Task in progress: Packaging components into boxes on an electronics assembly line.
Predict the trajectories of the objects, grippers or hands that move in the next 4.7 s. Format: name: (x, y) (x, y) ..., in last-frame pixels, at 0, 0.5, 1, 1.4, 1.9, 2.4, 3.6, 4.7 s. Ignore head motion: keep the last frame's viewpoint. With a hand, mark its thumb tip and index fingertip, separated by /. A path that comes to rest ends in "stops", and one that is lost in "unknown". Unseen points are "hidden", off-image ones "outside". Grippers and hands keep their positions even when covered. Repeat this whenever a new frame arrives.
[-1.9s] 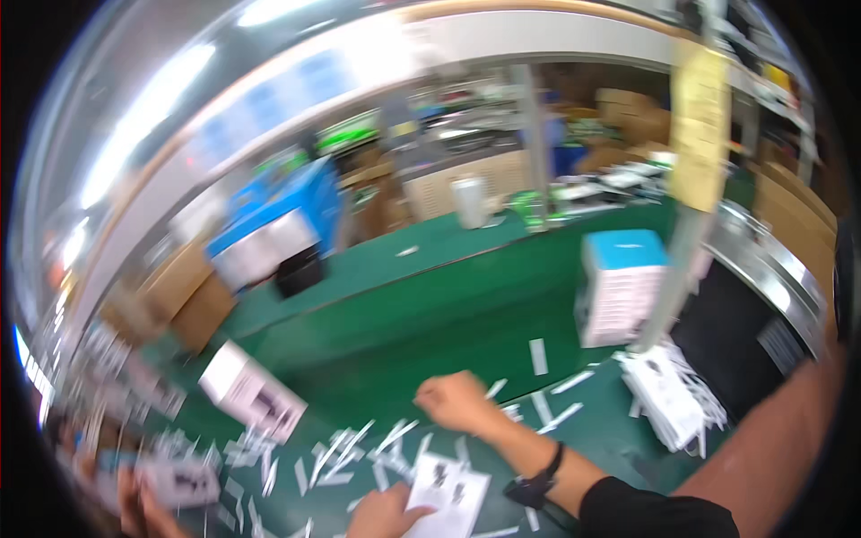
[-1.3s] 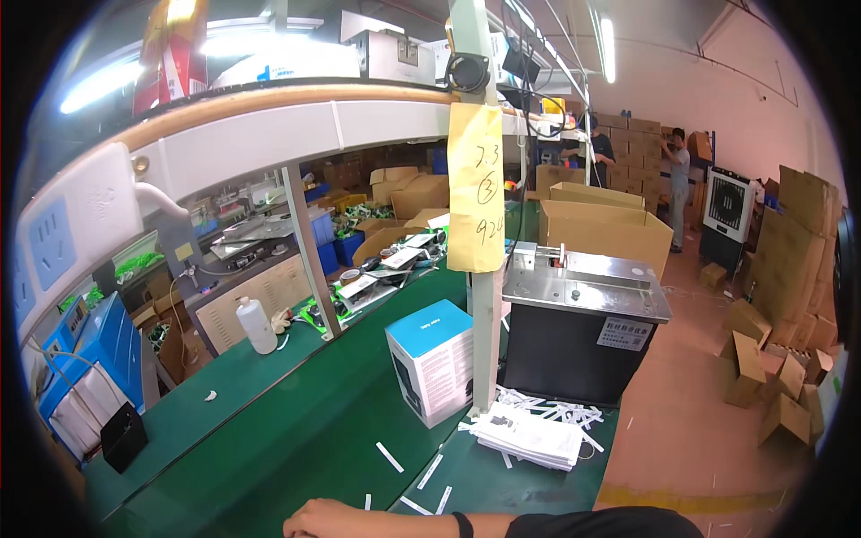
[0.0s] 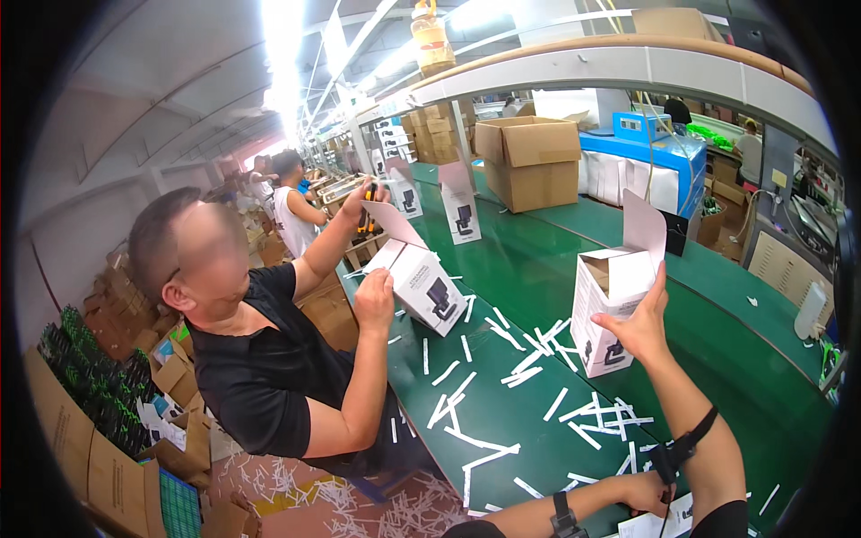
white microphone box with blue lid: (612, 309) (699, 364) (789, 455) hidden hidden hidden (775, 476) (796, 458)
white instruction booklet: (666, 521) (667, 511) (672, 441) (805, 429) (801, 392) (813, 391) hidden hidden
left hand: (664, 516)/(656, 506) (662, 511)/(659, 503) (664, 440)/(673, 422) (788, 467)/(812, 414) (776, 440)/(787, 431) (777, 409)/(800, 370) (783, 394)/(827, 339) (785, 428)/(799, 394)
right hand: (599, 319)/(662, 262) (721, 389)/(777, 322) unknown

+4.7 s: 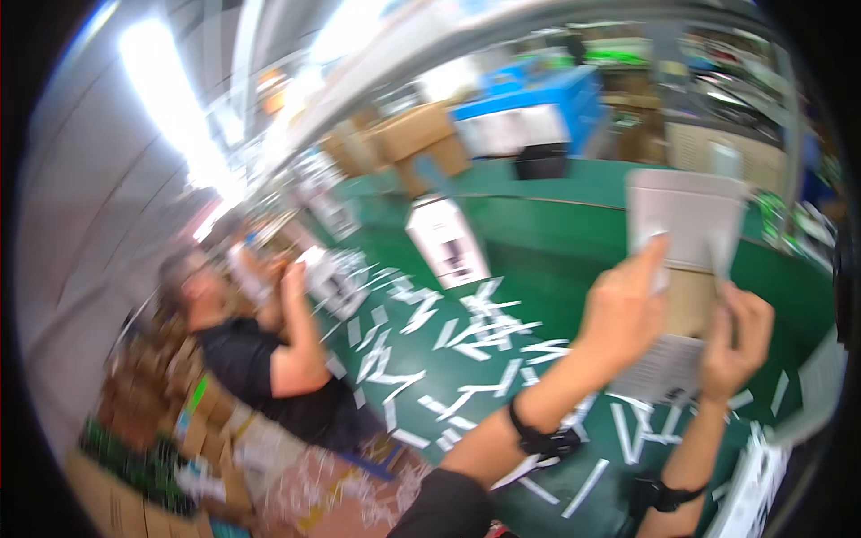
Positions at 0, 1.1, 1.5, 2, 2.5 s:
left hand: (662, 291)/(660, 250) (677, 329)/(659, 252) (656, 309)/(634, 253) (663, 332)/(663, 301) (675, 341)/(659, 324)
right hand: (725, 310)/(727, 290) (704, 340)/(720, 298) (691, 318)/(710, 297) (741, 335)/(711, 317) (703, 343)/(709, 346)

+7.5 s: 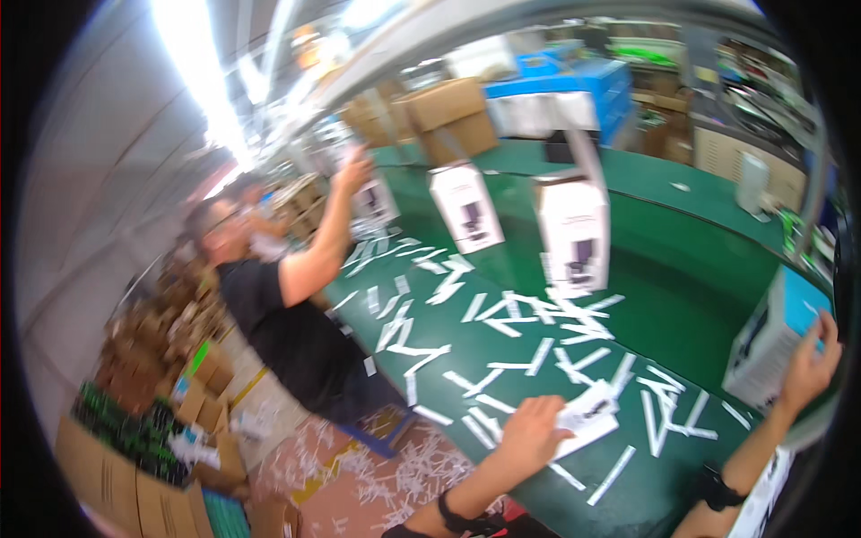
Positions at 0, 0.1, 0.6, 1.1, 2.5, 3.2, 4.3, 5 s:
white microphone box with blue lid: (774, 339) (758, 329) (798, 347) stops
white microphone box with blue lid: (572, 233) (572, 233) (572, 233) (573, 244) (669, 284) (677, 281) (690, 291) (697, 304)
white instruction booklet: (581, 420) (555, 425) (479, 327) (484, 367) (654, 203) hidden (682, 195) hidden
left hand: (562, 434)/(551, 408) (550, 429)/(541, 411) (477, 325)/(469, 297) (477, 362)/(476, 351) (653, 221)/(642, 200) (638, 217)/(645, 143) (666, 229)/(668, 162) (694, 269)/(698, 247)
right hand: (800, 320)/(805, 310) (795, 319)/(798, 308) (658, 325)/(668, 304) (545, 230)/(553, 200) (681, 303)/(703, 290) (722, 292)/(735, 262) (723, 288)/(733, 262) (735, 278)/(725, 281)

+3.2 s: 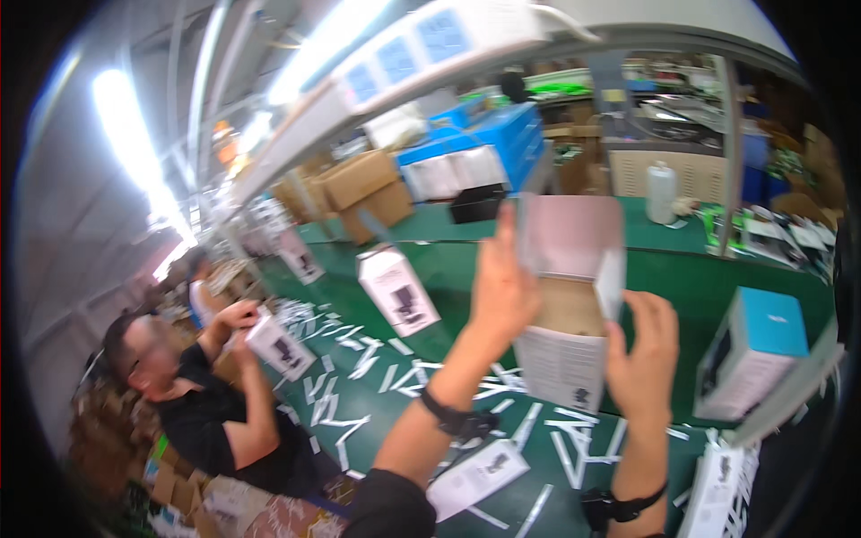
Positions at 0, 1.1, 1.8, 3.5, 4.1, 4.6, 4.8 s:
white microphone box with blue lid: (566, 330) (584, 335) (603, 340) (642, 341) (635, 336) (653, 348) (657, 347)
left hand: (523, 274)/(510, 206) (553, 279)/(542, 216) (594, 310)/(600, 286) (655, 341)/(644, 324) (634, 373)/(624, 356) (642, 361)/(634, 349) (648, 361)/(641, 349)
right hand: (620, 329)/(631, 296) (624, 323)/(630, 296) (642, 308)/(634, 312) (729, 314)/(715, 301) (677, 353)/(668, 355) (651, 370)/(677, 358) (661, 364)/(682, 355)

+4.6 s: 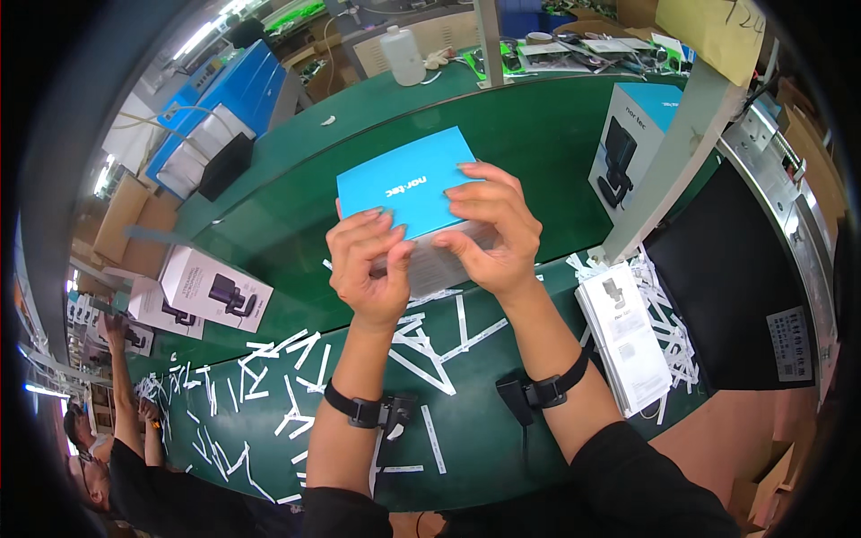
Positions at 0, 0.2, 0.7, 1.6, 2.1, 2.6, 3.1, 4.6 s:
white microphone box with blue lid: (414, 213) (417, 212) (436, 211) (599, 97) stops
white microphone box with blue lid: (218, 288) (218, 288) (218, 288) (218, 288) (218, 288) (257, 261) (256, 258) (345, 235)
white instruction booklet: (362, 436) (362, 436) (362, 436) (360, 433) (311, 399) (267, 419) (258, 407) (286, 145)
left hand: (411, 234)/(396, 226) (420, 229)/(404, 221) (298, 302)/(275, 260) (348, 421)/(326, 416) (295, 382)/(304, 370) (258, 406)/(259, 403) (261, 405)/(263, 396) (278, 198)/(271, 137)
right hand: (428, 239)/(454, 208) (441, 224)/(462, 200) (489, 160)/(494, 156) (443, 216)/(444, 193) (219, 328)/(183, 308) (202, 281)/(202, 259) (227, 271)/(240, 186) (335, 197)/(355, 127)

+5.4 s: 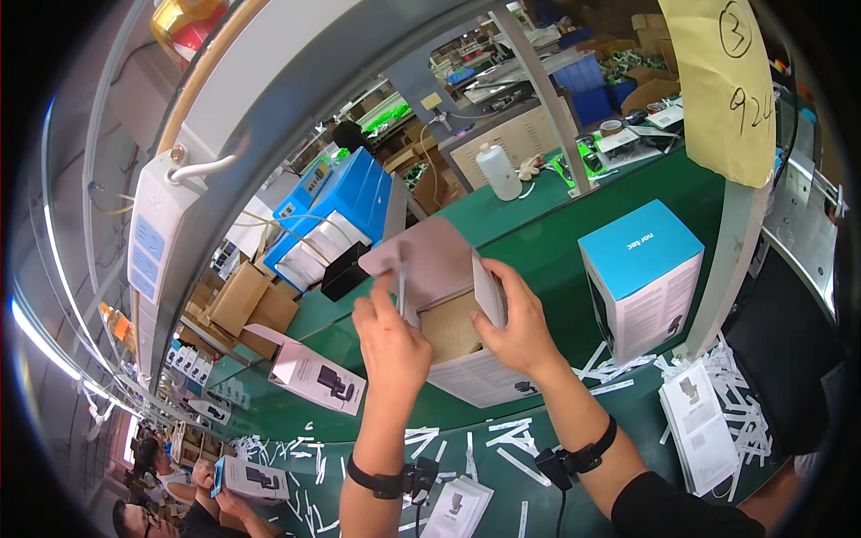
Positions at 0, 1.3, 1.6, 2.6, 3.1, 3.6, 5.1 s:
white microphone box with blue lid: (464, 343) (495, 340) (501, 341) (508, 329) (526, 320) (527, 342) (527, 342)
white microphone box with blue lid: (319, 377) (319, 377) (319, 377) (319, 377) (319, 377) (319, 377) (383, 350)
white instruction booklet: (456, 508) (456, 508) (456, 508) (456, 508) (456, 508) (456, 508) (449, 481)
left hand: (403, 331)/(394, 277) (470, 320)/(431, 279) (485, 355)/(468, 324) (516, 355)/(495, 331) (516, 327)/(507, 321) (445, 464)/(404, 425) (450, 484)/(448, 469)
right hand: (477, 313)/(489, 261) (505, 311)/(509, 285) (505, 353)/(511, 310) (545, 336)/(544, 321) (540, 324)/(553, 307) (571, 286)/(570, 279) (338, 355)/(356, 292)

